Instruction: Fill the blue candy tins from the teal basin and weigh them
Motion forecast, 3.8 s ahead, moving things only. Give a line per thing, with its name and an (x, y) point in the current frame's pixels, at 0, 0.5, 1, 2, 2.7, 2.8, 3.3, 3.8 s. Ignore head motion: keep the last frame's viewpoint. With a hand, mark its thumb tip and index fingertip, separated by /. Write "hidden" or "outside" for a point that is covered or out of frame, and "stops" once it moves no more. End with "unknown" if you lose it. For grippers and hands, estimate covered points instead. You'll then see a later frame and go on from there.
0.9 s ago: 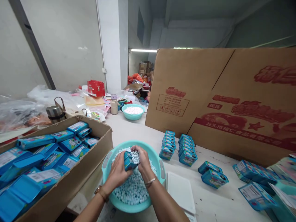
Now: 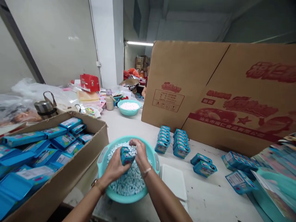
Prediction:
blue candy tin: (127, 152) (127, 151) (126, 151) (118, 169) (120, 166) (119, 161) (127, 157) (136, 153)
blue candy tin: (127, 158) (127, 157) (125, 157) (114, 179) (114, 177) (116, 171) (125, 166) (135, 165)
handful of pale blue candies: hidden hidden hidden hidden hidden hidden (140, 147) (164, 153)
left hand: (128, 162)/(124, 147) (127, 162)/(123, 148) (127, 162)/(123, 148) (119, 189)/(116, 161) (119, 186)/(118, 159) (120, 180)/(116, 156) (127, 175)/(126, 153) (140, 170)/(132, 148)
right hand: (132, 141)/(131, 142) (131, 141)/(129, 143) (136, 140)/(133, 141) (135, 160)/(133, 155) (132, 166)/(134, 166) (135, 156)/(136, 159) (140, 137)/(140, 138) (162, 145)/(164, 145)

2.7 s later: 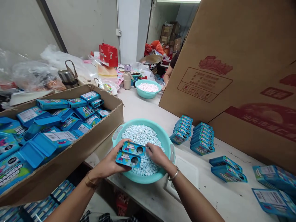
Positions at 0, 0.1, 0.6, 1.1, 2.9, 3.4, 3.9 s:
blue candy tin: (134, 149) (134, 143) (142, 140) (153, 140) (199, 170) (199, 170) (204, 170)
blue candy tin: (128, 160) (130, 153) (139, 151) (153, 154) (168, 189) stops
handful of pale blue candies: hidden hidden (157, 134) (184, 146) (235, 179) (240, 185) (225, 167)
left hand: (132, 168)/(133, 142) (133, 162)/(131, 138) (141, 159)/(141, 136) (156, 160)/(149, 133) (137, 211)/(141, 194) (193, 181)/(194, 162) (205, 176)/(209, 169)
right hand: (145, 149)/(147, 150) (149, 141)/(150, 144) (159, 123)/(159, 125) (184, 137)/(187, 138) (236, 171)/(240, 171) (240, 175)/(244, 175) (230, 159)/(226, 159)

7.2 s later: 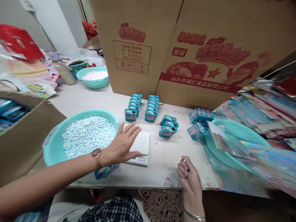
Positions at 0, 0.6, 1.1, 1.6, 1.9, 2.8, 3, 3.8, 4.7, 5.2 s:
blue candy tin: (106, 171) (117, 173) (141, 140) (137, 138) (137, 138) (140, 139) (137, 138) (136, 135) (130, 141) (144, 139)
handful of pale blue candies: (185, 161) (169, 159) (176, 158) (169, 148) (159, 131) (147, 128) hidden hidden hidden hidden
left hand: (142, 156)/(143, 132) (107, 174)/(125, 166) (142, 145)/(146, 123) (97, 149)/(95, 137) (115, 147)/(116, 132) (141, 142)/(142, 135) (137, 142)/(138, 128) (112, 145)/(116, 133) (127, 146)/(131, 141) (139, 143)/(143, 139)
right hand: (185, 158)/(182, 159) (170, 155)/(168, 155) (175, 154)/(177, 156) (170, 141)/(173, 144) (162, 126)/(160, 129) (151, 119)/(148, 124) (164, 120)/(162, 124) (165, 134)/(163, 137) (143, 137)/(143, 140) (154, 140)/(150, 140)

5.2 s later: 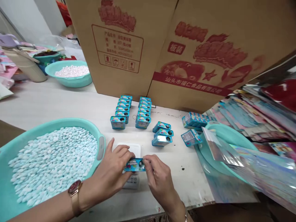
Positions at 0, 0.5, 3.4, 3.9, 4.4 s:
blue candy tin: (135, 165) (167, 151) hidden hidden hidden
left hand: (128, 167)/(134, 161) (165, 154)/(167, 145) unknown
right hand: (149, 164)/(144, 163) (173, 174)/(169, 177) unknown

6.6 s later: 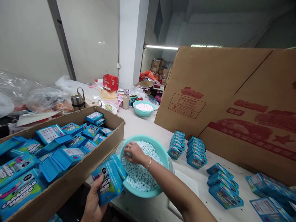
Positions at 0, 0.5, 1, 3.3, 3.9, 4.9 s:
pair of blue candy tins: (109, 179) (125, 159) (121, 159) (144, 145) (143, 148) (141, 153)
left hand: (104, 176)/(103, 168) (124, 154)/(124, 151) (119, 156)/(120, 152) (144, 154)/(142, 142) (143, 153)/(143, 142) (141, 160)/(140, 149)
right hand: (126, 155)/(127, 154) (137, 158)/(137, 157) (127, 177)/(124, 171) (151, 138)/(149, 139) (150, 138)/(149, 140) (151, 142)/(147, 143)

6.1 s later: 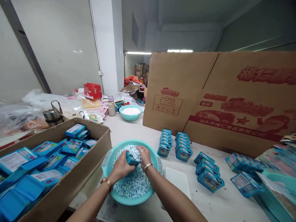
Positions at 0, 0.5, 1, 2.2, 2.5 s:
right hand: (136, 148)/(136, 150) (136, 145)/(135, 146) (137, 146)/(137, 148) (144, 145)/(139, 146) (141, 145)/(137, 147)

